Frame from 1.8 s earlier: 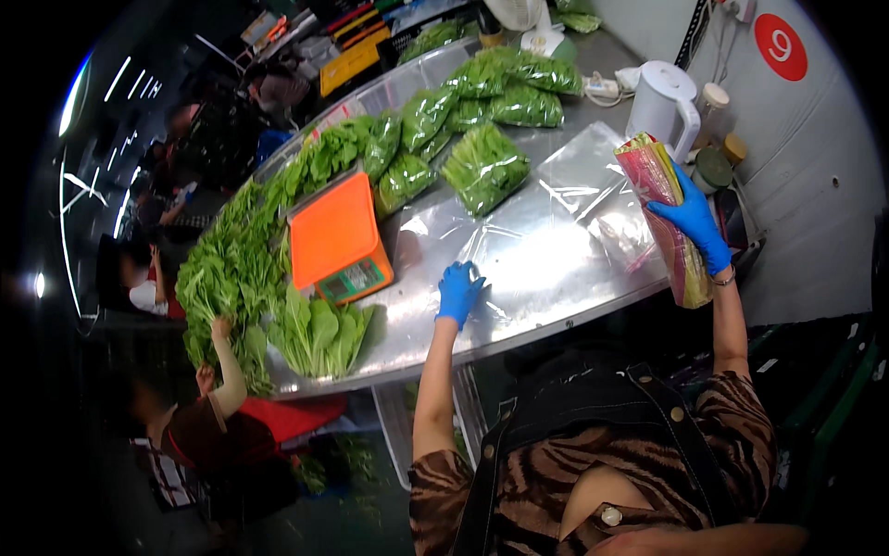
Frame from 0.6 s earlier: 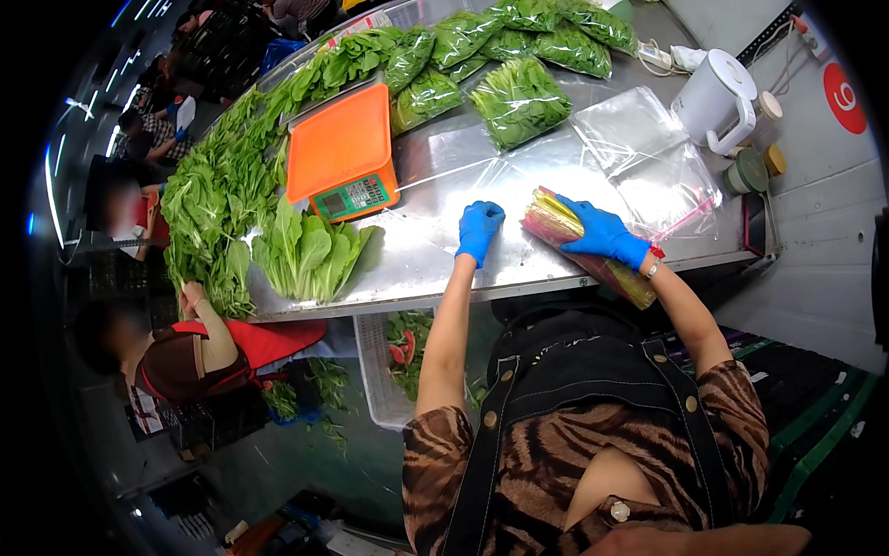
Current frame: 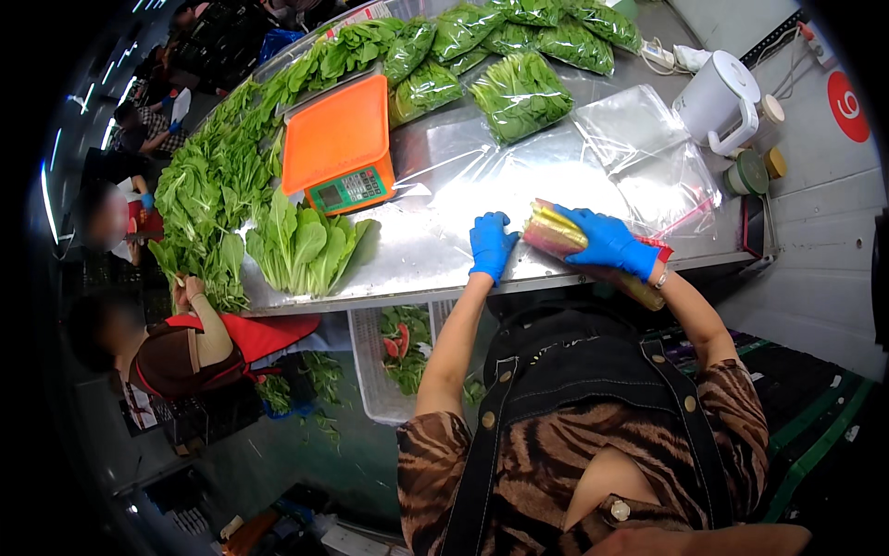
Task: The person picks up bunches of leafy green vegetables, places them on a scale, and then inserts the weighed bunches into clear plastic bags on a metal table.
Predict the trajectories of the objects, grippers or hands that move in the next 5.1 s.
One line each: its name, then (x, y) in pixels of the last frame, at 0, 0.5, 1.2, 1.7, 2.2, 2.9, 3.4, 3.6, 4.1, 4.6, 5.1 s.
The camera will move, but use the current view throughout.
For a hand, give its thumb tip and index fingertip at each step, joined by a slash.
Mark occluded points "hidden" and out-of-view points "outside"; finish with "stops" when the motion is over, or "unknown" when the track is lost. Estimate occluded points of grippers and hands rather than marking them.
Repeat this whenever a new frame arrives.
red and yellow plastic rice bag sheet: (590, 253) (579, 253) (577, 249) (598, 252) (591, 261) (572, 238) (553, 210) (545, 211) (528, 207) (533, 200) (533, 189)
clear plastic bag: (469, 188) (462, 198) (451, 196) (484, 182) (493, 193) (482, 175) (478, 153) (483, 153) (473, 127) (475, 146) (497, 163)
left hand: (517, 236)/(507, 225) (516, 237)/(504, 216) (511, 224)/(505, 216) (510, 223)/(505, 217) (515, 212)/(516, 206) (494, 200)/(491, 193) (496, 181)/(492, 171) (489, 165)/(486, 155) (508, 148)/(506, 137) (497, 183)/(514, 173) (506, 197)/(531, 188)
right hand: (571, 258)/(560, 206) (566, 259)/(554, 211) (571, 258)/(558, 209) (585, 257)/(570, 209) (576, 262)/(557, 214) (541, 236)/(534, 185) (535, 185)/(512, 184) (523, 186)/(508, 179) (504, 171)/(496, 152) (506, 180)/(512, 148) (502, 179)/(508, 128)

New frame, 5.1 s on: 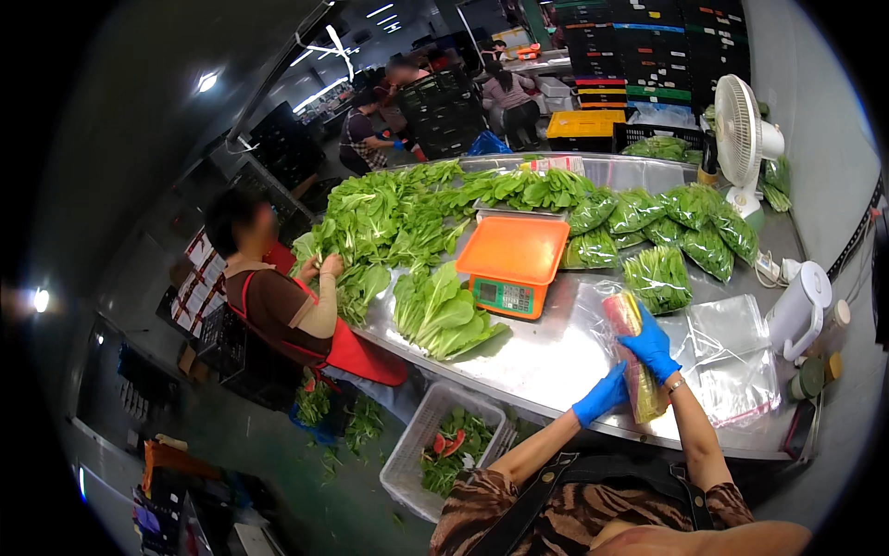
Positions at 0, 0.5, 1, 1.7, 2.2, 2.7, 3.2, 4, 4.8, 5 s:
red and yellow plastic rice bag sheet: (636, 357) (627, 374) (621, 359) (632, 348) (612, 356) (627, 337) (628, 352) (657, 338) (623, 313) (631, 323)
clear plastic bag: (620, 327) (619, 349) (615, 332) (626, 337) (604, 340) (616, 329) (614, 346) (624, 341) (605, 315) (618, 320)
left hand: (615, 355)/(635, 358) (612, 360)/(632, 363) (593, 338)/(617, 334) (621, 362)/(645, 367) (639, 353)/(640, 332) (676, 356)/(675, 348) (667, 353)/(663, 326) (663, 354)/(636, 296) (614, 336)/(593, 298) (625, 339)/(604, 295)
right hand: (619, 340)/(638, 303) (615, 374)/(626, 339) (613, 356)/(623, 320) (615, 341)/(620, 311) (603, 349)/(608, 322) (621, 346)/(627, 319) (624, 340)/(625, 315) (636, 335)/(622, 330) (626, 320)/(623, 302) (636, 313)/(642, 311)

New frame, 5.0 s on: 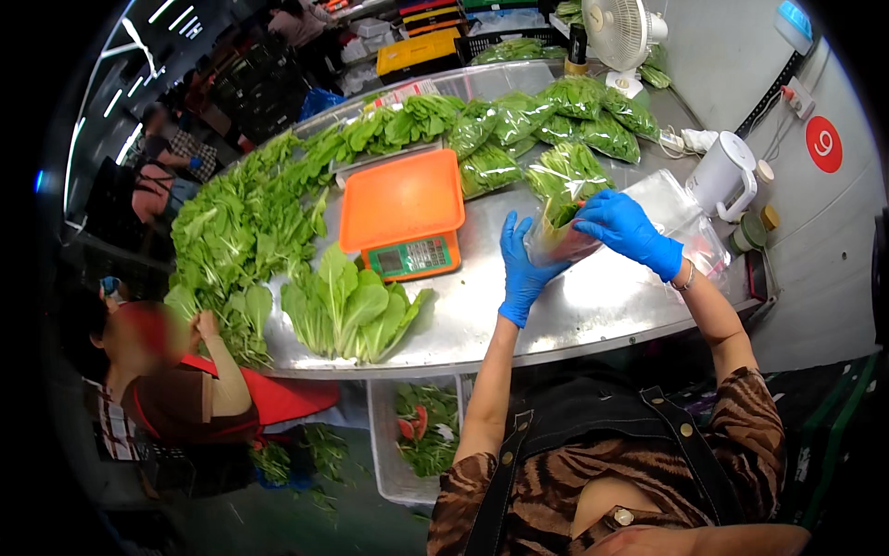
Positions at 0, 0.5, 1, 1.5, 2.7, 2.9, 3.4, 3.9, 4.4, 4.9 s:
red and yellow plastic rice bag sheet: (564, 236) (546, 249) (553, 218) (739, 137) (686, 247) stops
clear plastic bag: (557, 240) (541, 264) (547, 248) (555, 244) (548, 263) (555, 258) (551, 272) (551, 286) (523, 258) (518, 263)
bunch of leafy greens: (563, 215) (557, 208) (551, 200) (555, 240) (547, 261) (555, 258) (550, 272) (551, 286) (523, 254) (518, 258)
left hand: (568, 256)/(529, 219) (558, 261)/(540, 231) (547, 250)/(527, 220) (534, 268)/(498, 236) (484, 278)/(486, 271) (484, 279)/(489, 274) (492, 285)/(489, 274) (472, 278)/(476, 271) (487, 316)/(487, 307) (499, 318)/(500, 316)
right hand: (581, 228)/(584, 222) (568, 242)/(570, 241) (568, 231)/(574, 224) (768, 216)/(777, 202) (603, 222)/(597, 223) (610, 220)/(606, 223) (599, 222)/(594, 223) (594, 212)/(590, 218) (583, 270)/(577, 272) (562, 278)/(561, 268)

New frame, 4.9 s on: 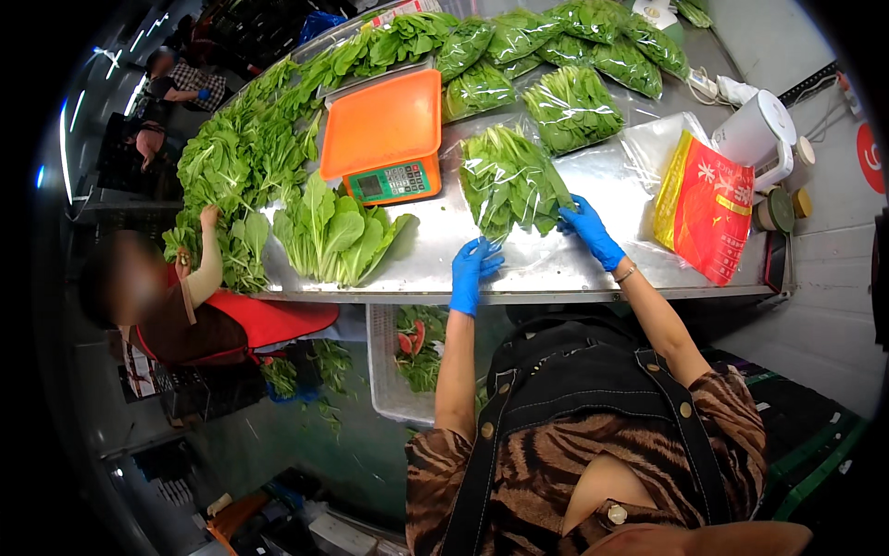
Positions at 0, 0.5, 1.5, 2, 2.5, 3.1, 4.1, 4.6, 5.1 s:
clear plastic bag: (514, 189) (517, 189) (518, 188) (513, 181) (513, 195) (515, 205) (505, 196) (532, 212) (530, 208)
bunch of leafy greens: (514, 183) (516, 182) (517, 182) (513, 179) (514, 192) (515, 205) (505, 196) (532, 212) (530, 208)
left hand: (485, 246)/(489, 243) (489, 254)/(495, 256) (490, 264)/(493, 263) (496, 252)/(506, 233) (457, 220)/(472, 220) (467, 217)/(470, 230) (469, 207)/(469, 207) (460, 181)/(455, 180) (503, 212)/(477, 193)
right hand: (561, 211)/(564, 199) (586, 223)/(587, 204) (677, 336)/(681, 334) (583, 222)/(566, 208) (567, 196)/(560, 206) (554, 203)/(557, 216) (512, 185)/(528, 180) (591, 187)/(575, 189) (568, 206)/(565, 189)

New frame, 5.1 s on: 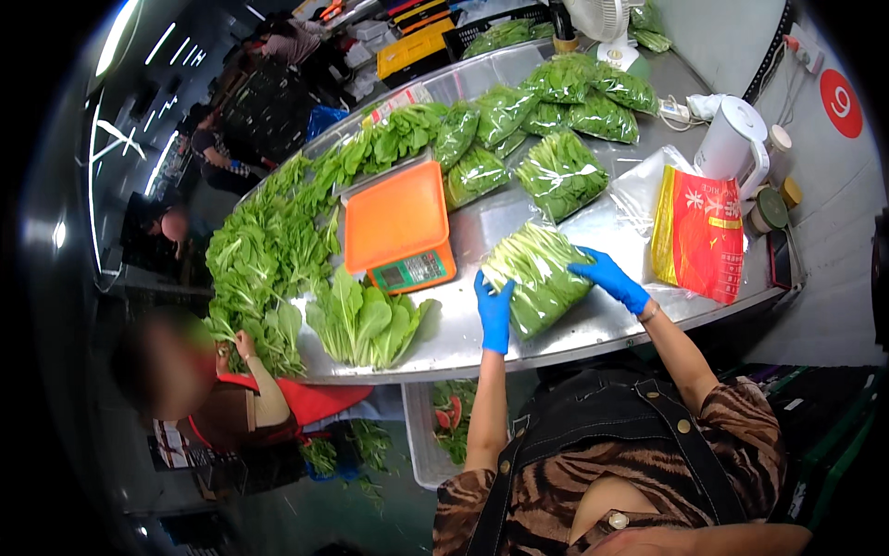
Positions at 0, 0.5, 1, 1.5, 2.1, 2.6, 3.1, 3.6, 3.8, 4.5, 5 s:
red and yellow plastic rice bag sheet: (699, 234) (699, 234) (699, 234) (695, 218) (634, 225) stops
clear plastic bag: (536, 277) (526, 169) (538, 146) stops
bunch of leafy greens: (536, 277) (526, 169) (538, 146) stops
bunch of broad-leaved greens: (369, 324) (369, 324) (369, 324) (369, 324) (379, 325) (375, 327) (375, 327) (377, 327) (375, 322) (388, 313) (388, 311)
left hand: (512, 285)/(486, 272) (484, 207)/(446, 198) (485, 338)/(459, 326) (477, 334)/(453, 327) (366, 331)/(353, 333) (353, 342)/(346, 342) (334, 338)/(321, 341) (355, 342)/(340, 336) (349, 342)/(338, 333) (403, 340)/(382, 336) (414, 343)/(387, 339)
right hand: (569, 268)/(564, 252) (563, 173)/(569, 155) (614, 202)/(641, 169) (677, 217)/(681, 189) (519, 304)/(509, 289) (456, 342)/(449, 333) (354, 339)/(353, 329) (412, 359)/(422, 365) (414, 350)/(423, 353) (384, 337)/(388, 336) (388, 338)/(393, 332)

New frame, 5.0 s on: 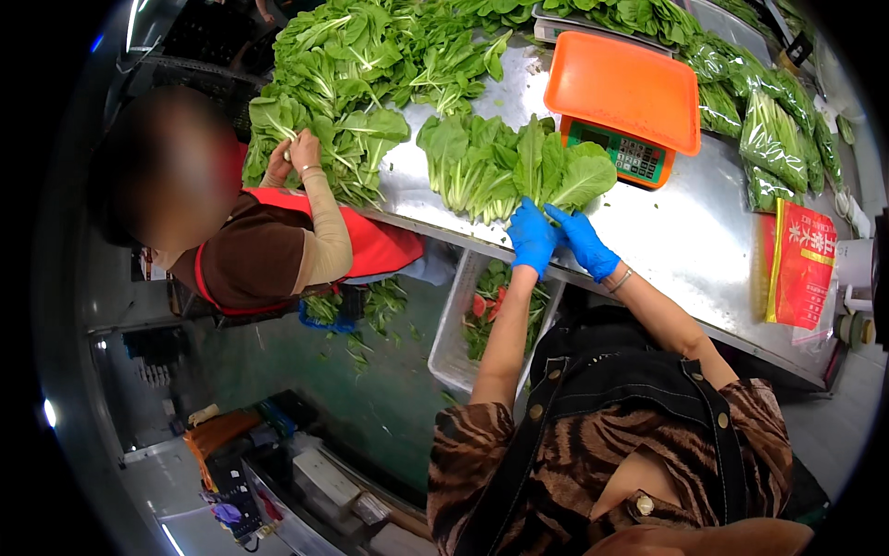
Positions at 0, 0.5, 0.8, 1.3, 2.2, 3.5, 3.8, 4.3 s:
bunch of broad-leaved greens: (560, 178) (552, 175) (566, 184) (564, 180) (602, 220) (634, 82) (630, 83) (634, 75)
left hand: (561, 228)/(528, 206) (558, 215)/(535, 190) (573, 233)/(535, 211) (574, 233)/(534, 214) (592, 243)/(588, 222) (622, 91)/(592, 91) (620, 96)/(605, 91) (579, 196)/(564, 183)
right hand: (550, 208)/(547, 203) (561, 192)/(549, 195) (566, 216)/(557, 216) (564, 210)/(557, 210) (593, 255)/(594, 225) (656, 102)/(662, 132) (655, 112)/(659, 125) (672, 192)/(673, 205)

